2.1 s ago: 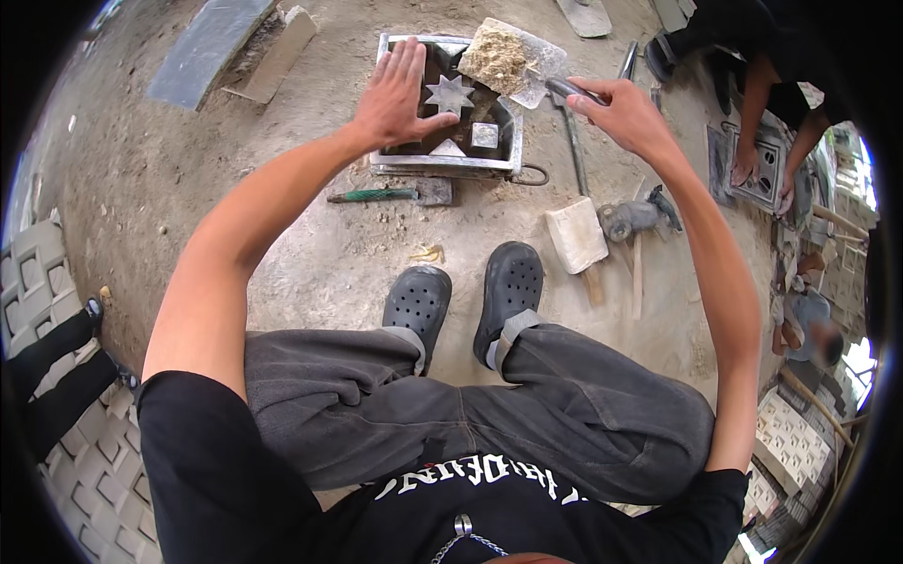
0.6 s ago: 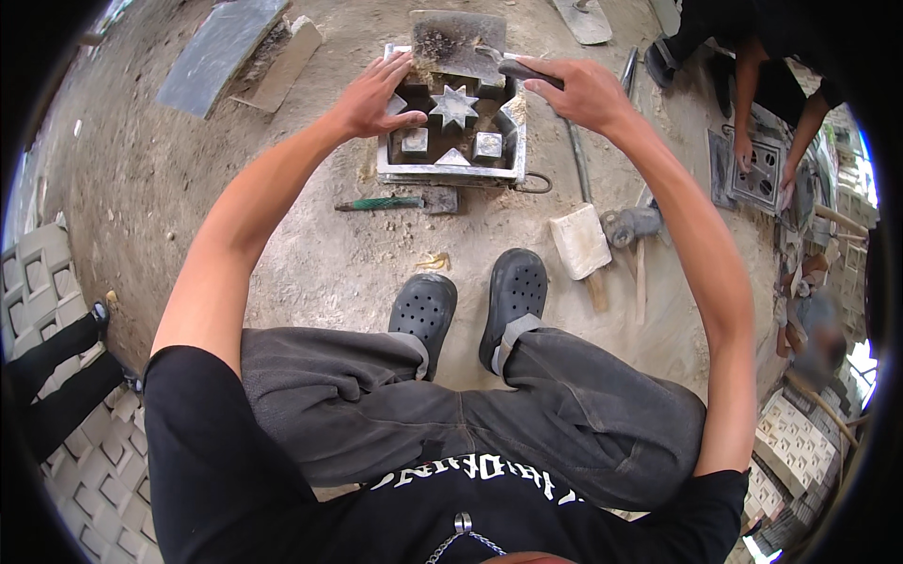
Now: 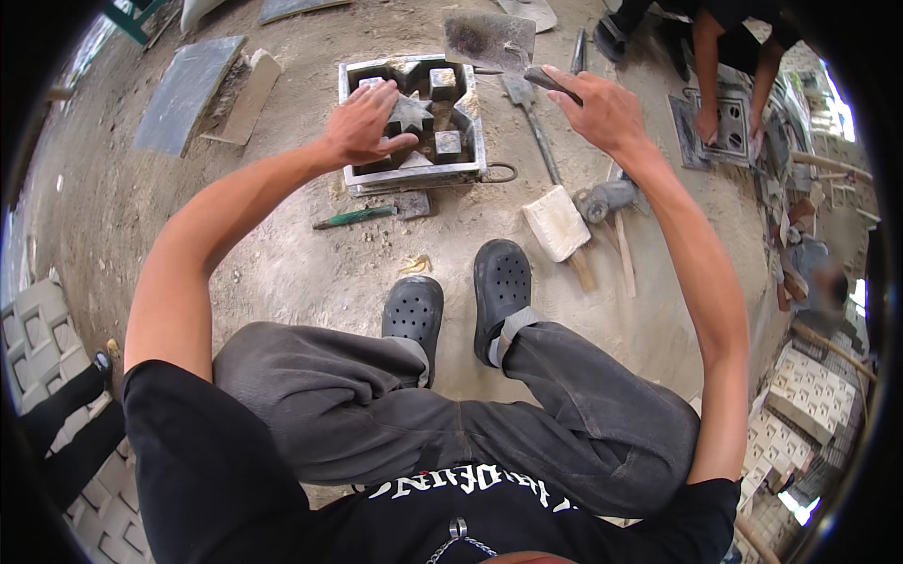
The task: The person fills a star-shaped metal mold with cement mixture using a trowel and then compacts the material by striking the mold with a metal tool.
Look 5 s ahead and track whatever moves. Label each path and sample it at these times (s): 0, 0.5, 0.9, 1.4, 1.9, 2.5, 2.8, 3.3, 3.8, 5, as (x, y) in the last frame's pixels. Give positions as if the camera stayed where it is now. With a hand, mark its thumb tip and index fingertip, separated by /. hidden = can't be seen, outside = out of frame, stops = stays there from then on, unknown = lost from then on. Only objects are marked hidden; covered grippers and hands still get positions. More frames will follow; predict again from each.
metal trowel with dark handle: (508, 51) (574, 97) (498, 77) (466, 78) (676, 169) (692, 222) (696, 226) (697, 243) (622, 185) (433, 122)
left hand: (411, 141)/(396, 85) (502, 147)/(509, 100) (419, 81)/(395, 40) (409, 115)/(372, 68) (443, 122)/(444, 66) (448, 119)/(431, 70) (447, 117)/(437, 74) (476, 159)/(489, 108) (381, 130)/(345, 83) (396, 177)/(352, 109)
right hand: (557, 94)/(548, 71) (600, 146)/(602, 122) (509, 121)/(515, 100) (487, 127)/(489, 108) (681, 198)/(674, 193) (692, 226)/(691, 227) (699, 231)/(696, 233) (695, 263)/(690, 267) (648, 231)/(643, 214) (480, 149)/(474, 126)

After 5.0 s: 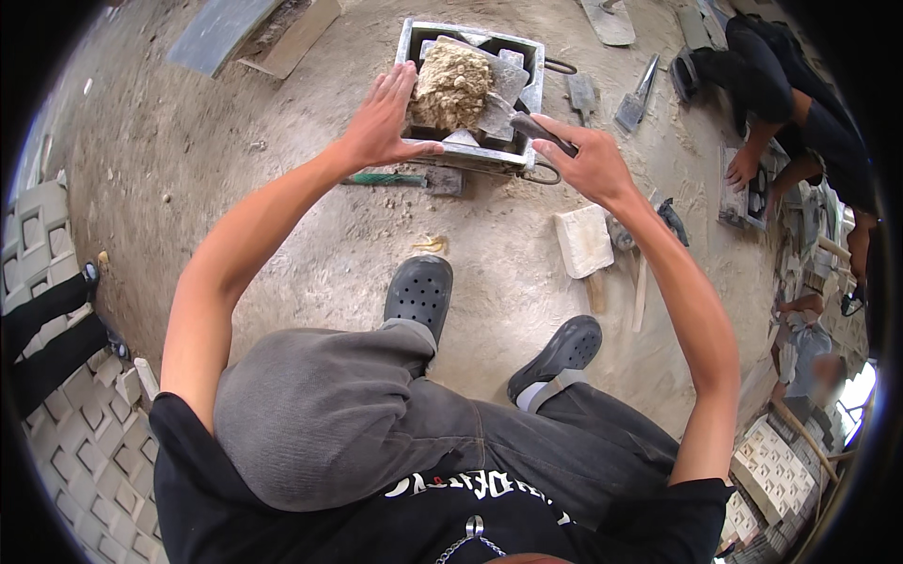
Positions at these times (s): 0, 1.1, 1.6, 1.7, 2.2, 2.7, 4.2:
metal trowel with dark handle: (497, 103) (513, 112) (550, 118) (539, 111) (498, 77) (501, 69) (639, 102)
left hand: (440, 149)/(413, 66) (445, 172)/(427, 102) (476, 151)/(448, 76) (457, 117)/(415, 51) (453, 112)/(420, 33) (444, 102)/(426, 29) (501, 101)/(460, 40)
right hand: (538, 144)/(537, 119) (565, 154)/(560, 126) (594, 167)/(595, 141) (578, 159)/(579, 135) (531, 112)/(535, 87) (533, 98)/(537, 76) (670, 153)/(669, 129)

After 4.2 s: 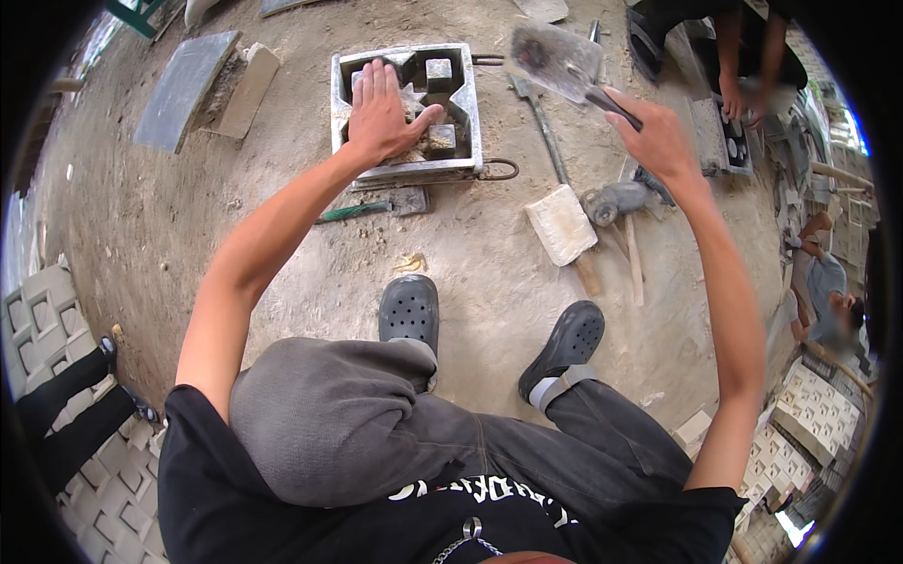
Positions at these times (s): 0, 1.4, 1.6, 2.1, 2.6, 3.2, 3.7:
metal trowel with dark handle: (569, 70) (710, 236) (711, 235) (700, 234) (588, 113) (514, 75) (509, 76)
left hand: (438, 110)/(386, 63) (413, 124)/(398, 75) (427, 137)/(409, 86) (453, 168)/(452, 108) (429, 23)/(429, 26) (454, 11)/(465, 35) (450, 62)/(446, 65)
right hand: (615, 113)/(609, 89) (713, 244)/(711, 244) (711, 244)/(708, 248) (702, 269)/(694, 274) (628, 167)/(623, 150) (546, 114)/(549, 94) (542, 121)/(548, 100)

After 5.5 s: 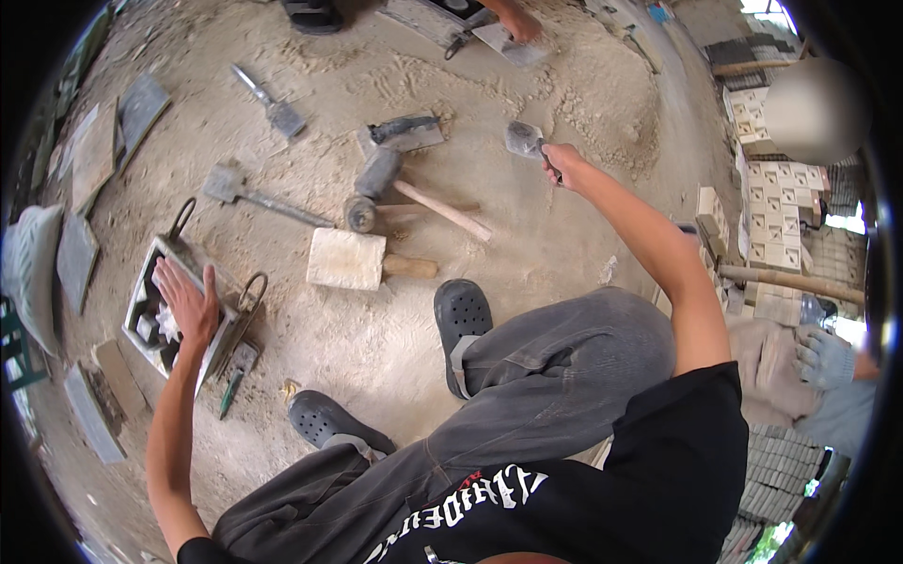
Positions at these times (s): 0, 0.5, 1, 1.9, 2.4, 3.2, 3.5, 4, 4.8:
metal trowel with dark handle: (531, 142) (554, 117) (517, 117) (173, 223) (166, 222) (194, 266) (194, 277) (510, 146) (545, 103)
left hand: (208, 269)/(167, 258) (262, 322)/(233, 276) (148, 322)/(113, 315) (124, 202)/(142, 230) (124, 212)/(136, 195) (210, 310)/(187, 283) (231, 368)/(206, 331) (190, 305)/(156, 290) (185, 359)/(154, 338)
right hand: (543, 150)/(543, 157) (564, 122)/(562, 127) (541, 145)/(538, 151) (208, 219)/(207, 196) (202, 218)/(197, 197) (249, 266)/(230, 250) (252, 274)/(229, 257) (534, 152)/(540, 164) (554, 110)/(552, 118)

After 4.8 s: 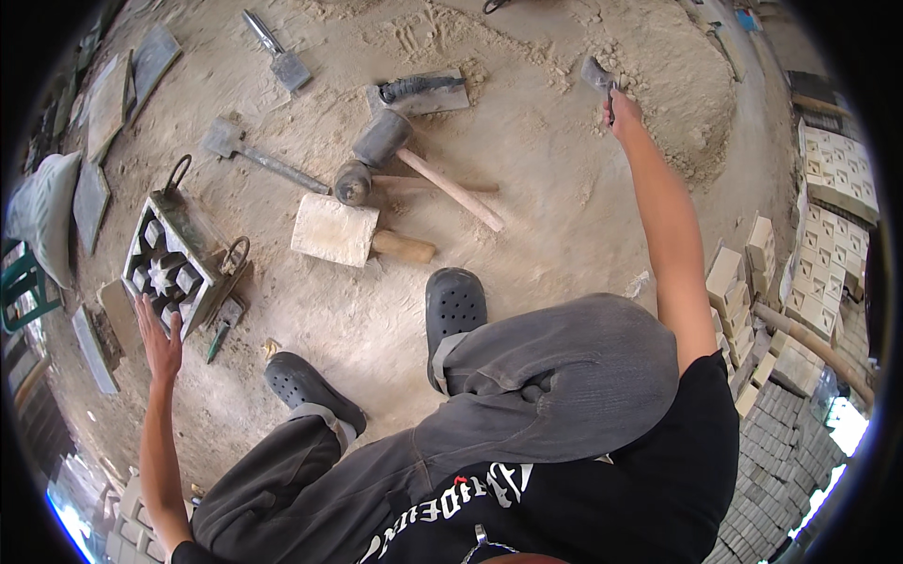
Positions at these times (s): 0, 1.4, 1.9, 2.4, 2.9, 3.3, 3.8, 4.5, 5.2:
metal trowel with dark handle: (600, 79) (115, 374) (132, 346) (126, 373) (137, 332) (151, 295) (200, 225) (594, 113) (529, 100)
left hand: (173, 315)/(145, 293) (206, 305)/(152, 272) (226, 298)/(176, 272) (217, 296)/(164, 278) (231, 302)/(185, 267) (169, 271)/(132, 258) (171, 281)/(141, 259) unknown
right hand: (610, 89)/(606, 97) (200, 269)/(191, 249) (230, 250)/(224, 220) (230, 259)/(215, 237) (263, 230)/(234, 215) (292, 201)/(268, 181) (340, 165)/(333, 138) (604, 123)/(600, 130) (576, 143)/(572, 139)

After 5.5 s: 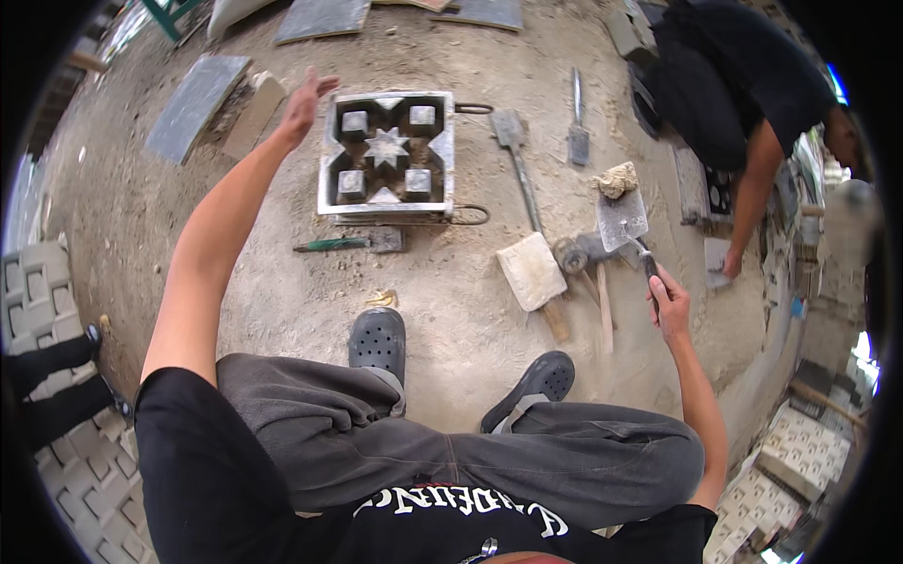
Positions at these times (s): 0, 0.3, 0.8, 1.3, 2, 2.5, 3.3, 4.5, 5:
metal trowel with dark handle: (625, 226) (481, 144) (343, 112) (311, 103) (678, 336) (684, 328) (692, 327) (692, 327) hidden
left hand: (310, 69)/(337, 77) (333, 59)/(369, 77) (342, 66)/(374, 88) (338, 78)/(367, 87) (443, 179)/(449, 130) (413, 130)/(400, 87) (412, 208)/(392, 167) (280, 197)/(276, 191) (356, 141)/(369, 87)
right hand: (654, 278)/(651, 262) (567, 181)/(560, 167) (433, 88)/(432, 86) (372, 78)/(406, 72) (669, 351)/(659, 365) (678, 333)/(673, 337) (541, 308)/(538, 292) (339, 329)/(344, 325) (328, 257)/(329, 254)

